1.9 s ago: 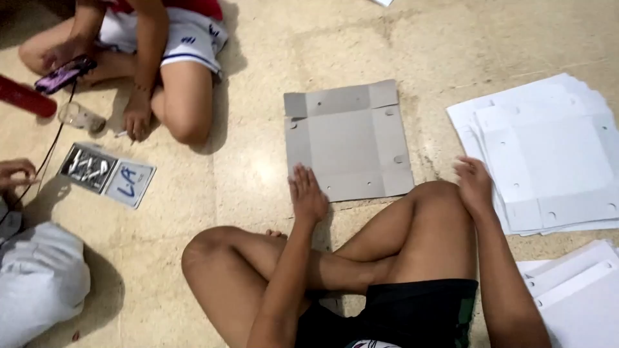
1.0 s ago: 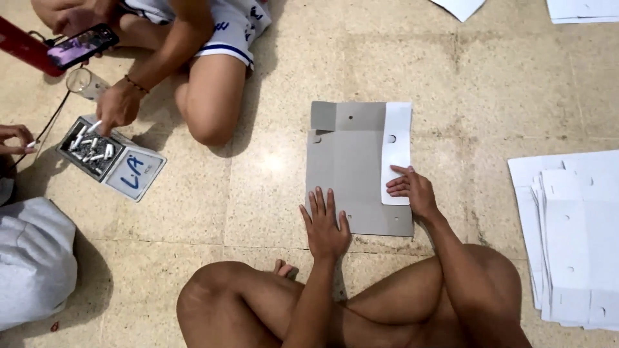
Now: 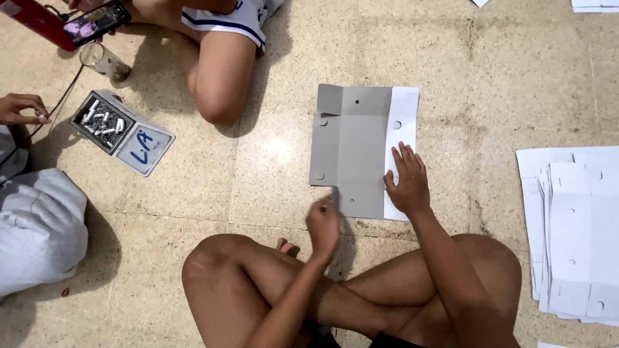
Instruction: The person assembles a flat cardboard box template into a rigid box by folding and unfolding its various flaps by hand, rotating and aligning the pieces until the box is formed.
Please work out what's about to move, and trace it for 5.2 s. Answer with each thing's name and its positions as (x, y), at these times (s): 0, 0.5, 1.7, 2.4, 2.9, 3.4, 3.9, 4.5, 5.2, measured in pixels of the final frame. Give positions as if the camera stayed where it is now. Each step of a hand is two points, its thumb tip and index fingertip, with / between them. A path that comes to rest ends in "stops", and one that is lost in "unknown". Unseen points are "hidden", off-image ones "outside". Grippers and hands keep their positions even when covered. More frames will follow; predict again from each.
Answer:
grey and white cardboard box template: (364, 152) (365, 153) (374, 159) (374, 165) (377, 167) (376, 167) (376, 156) (369, 165) (366, 166)
left hand: (333, 204)/(336, 203) (338, 187)/(295, 174) (356, 145)/(346, 149) (354, 140)/(348, 120) (359, 145)/(351, 119) (349, 139)/(353, 114) (337, 201)/(327, 171) (352, 190)/(345, 181) (355, 197)/(349, 171)
right hand: (390, 172)/(393, 149) (389, 173)/(392, 150) (398, 135)/(404, 153) (393, 139)/(396, 109) (387, 143)/(388, 116) (387, 138)/(391, 115) (412, 195)/(418, 170) (384, 185)/(392, 182) (377, 178)/(383, 153)

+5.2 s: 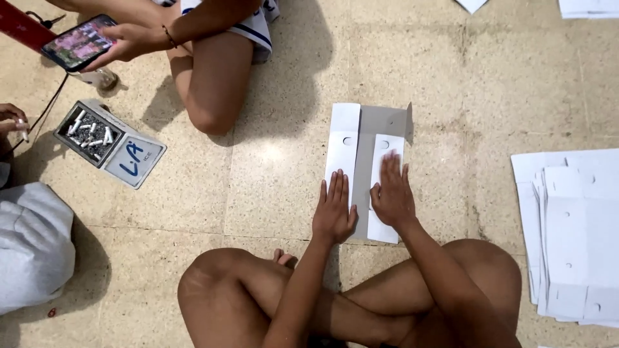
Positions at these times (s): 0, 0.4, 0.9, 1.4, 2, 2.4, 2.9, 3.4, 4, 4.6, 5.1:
left hand: (354, 205)/(347, 178) (349, 189)/(340, 182) (339, 159)/(338, 146) (348, 147)/(345, 126) (360, 159)/(348, 127) (360, 158)/(351, 122) (327, 217)/(328, 199) (322, 231)/(319, 194) (310, 222)/(316, 193) (315, 199)/(324, 182) (343, 198)/(333, 198)
right hand: (377, 185)/(382, 159) (383, 171)/(382, 162) (387, 148)/(392, 149) (380, 154)/(388, 129) (379, 154)/(387, 129) (372, 158)/(390, 127) (397, 219)/(396, 204) (381, 249)/(402, 205) (389, 237)/(400, 199) (398, 201)/(408, 188) (391, 176)/(382, 198)

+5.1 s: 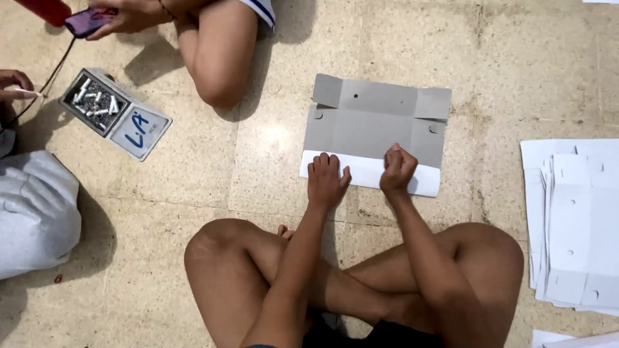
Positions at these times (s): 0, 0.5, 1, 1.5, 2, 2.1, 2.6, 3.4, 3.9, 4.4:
grey and white cardboard box template: (375, 136) (366, 133) (372, 133) (370, 137) (377, 139) (369, 149) (372, 156) (354, 155) (369, 166) (364, 163)
left hand: (347, 168)/(337, 169) (348, 142)/(351, 163) (322, 138)/(330, 158) (336, 142)/(336, 161) (360, 189)/(360, 164) (357, 194)/(352, 167) (356, 195)/(342, 166) (372, 195)/(341, 161) (347, 207)/(354, 168) (356, 209)/(363, 181)
right hand: (397, 145)/(387, 168) (384, 145)/(378, 165) (404, 145)/(393, 162) (403, 143)/(393, 162) (380, 165)/(367, 167) (381, 178)/(375, 175) (414, 197)/(438, 174) (377, 172)/(378, 149) (375, 193)/(394, 173) (391, 202)/(399, 175)

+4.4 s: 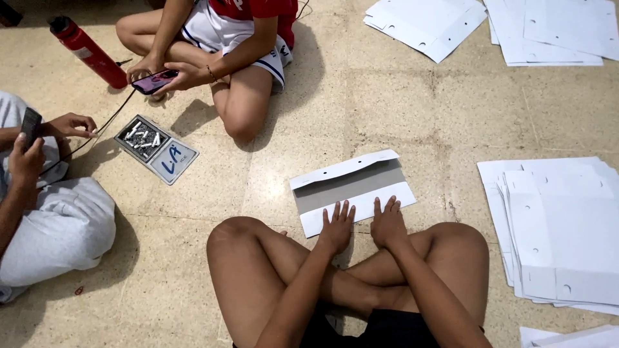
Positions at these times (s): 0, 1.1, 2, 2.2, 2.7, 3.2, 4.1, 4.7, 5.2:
left hand: (346, 233)/(351, 208) (351, 226)/(351, 211) (354, 215)/(336, 205) (354, 217)/(336, 204) (355, 219)/(337, 204) (353, 218)/(337, 203) (339, 214)/(333, 200) (328, 207)/(325, 191) (320, 213)/(328, 204)
right hand: (374, 222)/(380, 200) (378, 173)/(369, 185) (403, 162)/(391, 171) (391, 177)/(383, 186) (369, 184)/(370, 185) (378, 216)/(382, 196) (373, 226)/(383, 207) (371, 220)/(390, 194) (386, 205)/(413, 191)

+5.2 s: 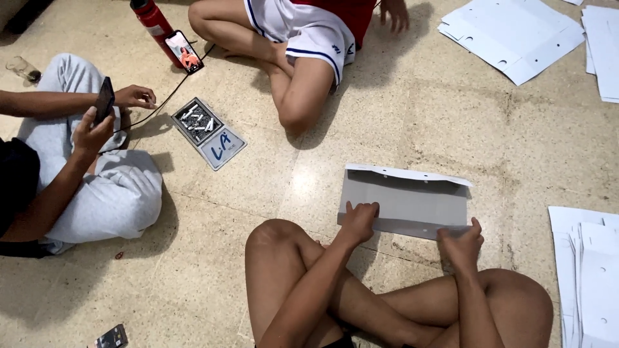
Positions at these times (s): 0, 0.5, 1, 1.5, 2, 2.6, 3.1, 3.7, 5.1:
grey and white cardboard box template: (405, 201) (403, 202) (408, 204) (415, 214) (415, 212) (401, 205) (399, 207) (397, 193) (397, 199)
left hand: (363, 226)/(374, 218) (364, 228)/(379, 218) (361, 226)/(369, 226) (350, 220)/(352, 221) (363, 222)/(355, 213) (380, 211)/(341, 191) (377, 213)/(341, 197) (368, 219)/(347, 185) (362, 224)/(350, 173)
right hand: (439, 231)/(473, 221) (460, 229)/(472, 222) (467, 236)/(483, 229) (439, 235)/(439, 228) (435, 230)/(440, 225) (409, 234)/(397, 228) (436, 238)/(460, 226) (445, 236)/(452, 227) (427, 223)/(434, 229)

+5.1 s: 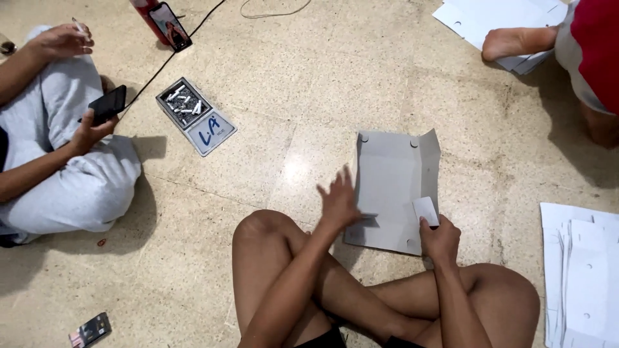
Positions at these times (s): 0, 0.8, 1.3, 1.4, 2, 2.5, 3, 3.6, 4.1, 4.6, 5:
left hand: (357, 217)/(346, 164) (355, 206)/(352, 197) (356, 206)/(355, 197) (356, 206)/(356, 196) (352, 248)/(367, 195) (356, 241)/(369, 198) (360, 218)/(362, 214) (353, 220)/(349, 182) (356, 212)/(353, 213) stops
right hand: (424, 218)/(430, 224) (427, 223)/(433, 223) (423, 224)/(435, 219) (425, 223)/(436, 218) (399, 255)/(436, 211) (405, 260)/(425, 213) (416, 231)/(424, 228) (414, 242)/(417, 213) (413, 234)/(421, 229) (419, 235)/(419, 236) (419, 237)/(425, 227)

